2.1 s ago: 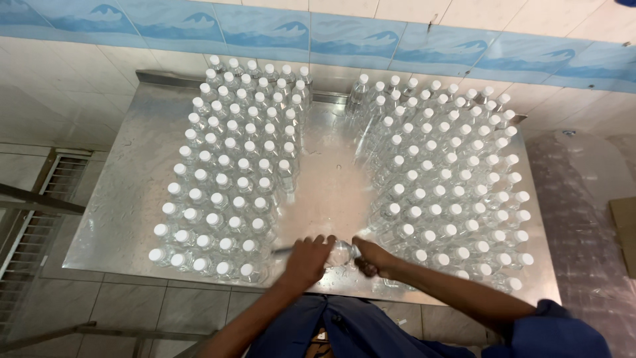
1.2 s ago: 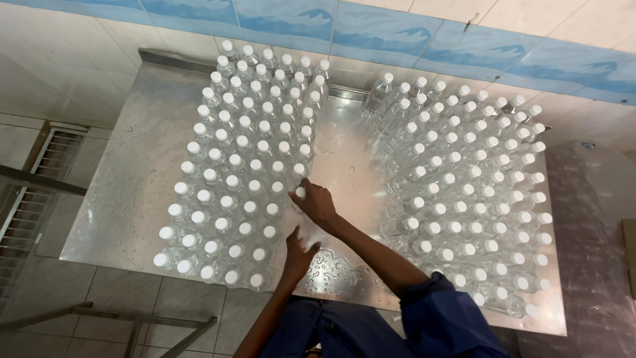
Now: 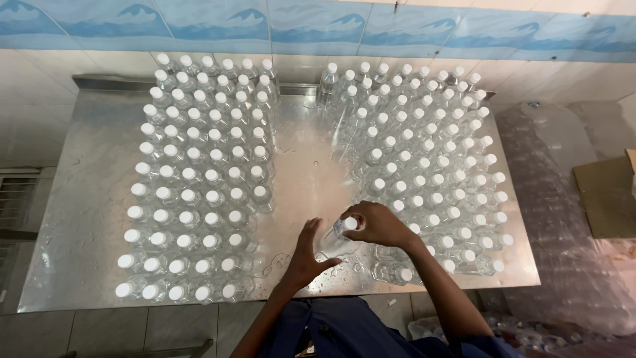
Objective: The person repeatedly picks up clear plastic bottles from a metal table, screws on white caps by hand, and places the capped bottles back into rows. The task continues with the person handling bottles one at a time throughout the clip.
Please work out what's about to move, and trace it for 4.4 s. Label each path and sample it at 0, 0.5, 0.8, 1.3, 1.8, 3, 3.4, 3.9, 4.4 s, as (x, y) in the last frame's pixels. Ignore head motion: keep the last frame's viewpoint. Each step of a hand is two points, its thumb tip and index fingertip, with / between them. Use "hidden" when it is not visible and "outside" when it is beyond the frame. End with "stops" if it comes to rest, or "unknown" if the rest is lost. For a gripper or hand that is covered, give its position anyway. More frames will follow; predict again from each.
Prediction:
clear bottle with white cap: (337, 238) (309, 224) (305, 227) (312, 226) (320, 250) (303, 247) (302, 241) (303, 240) (316, 258)
left hand: (343, 261)/(321, 220) (326, 238)/(312, 231) (320, 241)/(308, 236) (323, 247)/(312, 232) (324, 274)/(319, 240) (317, 275)/(312, 247) (316, 252)/(308, 246) (313, 258)/(306, 250) (322, 284)/(322, 255)
right hand: (346, 236)/(344, 222) (362, 212)/(356, 195) (369, 227)/(363, 218) (349, 229)/(345, 216) (342, 247)/(347, 228) (342, 244)/(335, 216) (340, 240)/(334, 212) (345, 244)/(342, 228) (335, 256)/(345, 239)

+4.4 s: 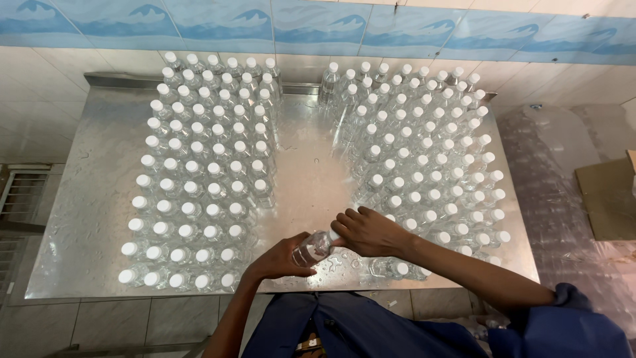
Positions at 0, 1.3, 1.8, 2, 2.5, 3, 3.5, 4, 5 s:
clear bottle with white cap: (313, 249) (309, 247) (272, 229) (261, 219) (261, 213) stops
clear bottle with white cap: (368, 187) (368, 187) (368, 187) (368, 187) (368, 190) (339, 213) (321, 213) (315, 225) (314, 224)
left hand: (318, 274)/(319, 247) (304, 262)/(301, 236) (292, 238)/(270, 241) (270, 237)/(267, 228) (291, 245)/(291, 239) (342, 243)/(320, 204) (334, 230)/(321, 225) (319, 240)/(310, 239) (322, 243)/(315, 240)
right hand: (332, 247)/(342, 231) (321, 227)/(335, 251) (265, 225)/(268, 212) (253, 220)/(257, 206) (373, 191)/(378, 179) (352, 210)/(355, 199) (370, 204)/(367, 189) (369, 221)/(365, 215) (354, 219)/(351, 215)

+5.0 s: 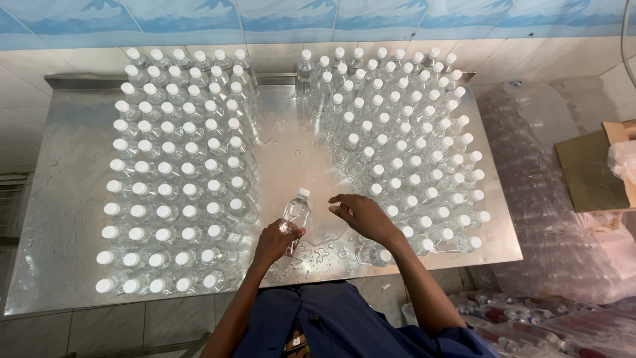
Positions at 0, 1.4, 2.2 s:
clear bottle with white cap: (295, 216) (304, 239) (319, 256)
left hand: (304, 235)/(297, 231) (312, 254)/(303, 227) (324, 277)/(316, 245)
right hand: (332, 208)/(330, 205) (317, 221)/(342, 229) (336, 244)/(345, 234)

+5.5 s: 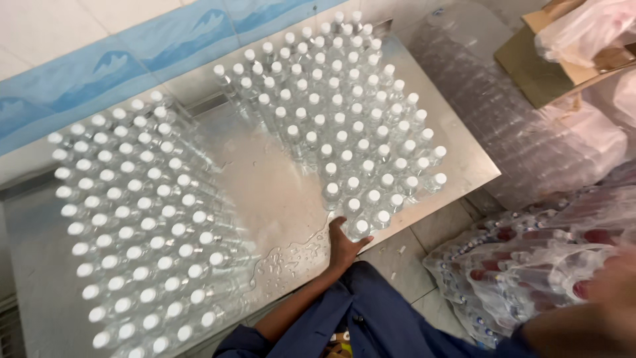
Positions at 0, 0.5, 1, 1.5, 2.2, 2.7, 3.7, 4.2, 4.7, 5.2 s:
clear bottle with white cap: (351, 231) (352, 231) (320, 245) (299, 271) (273, 247) (278, 244) (280, 254) (280, 259) (282, 259) (265, 274)
left hand: (372, 236)/(344, 216) (363, 238)/(346, 220) (334, 245)/(313, 237) (312, 268)/(291, 252) (292, 247)/(276, 252) (301, 247)/(273, 229) (295, 250)/(277, 255) (300, 257)/(281, 261) (299, 257)/(277, 256) (283, 266)/(252, 267)

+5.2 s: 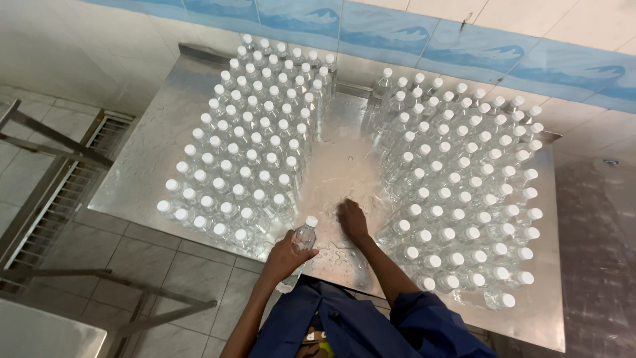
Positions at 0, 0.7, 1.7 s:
clear bottle with white cap: (301, 244) (327, 242) (319, 257)
left hand: (321, 250)/(295, 231) (335, 260)/(327, 237) (327, 274)/(323, 244)
right hand: (337, 214)/(341, 204) (341, 235)/(352, 227) (324, 256)/(335, 246)

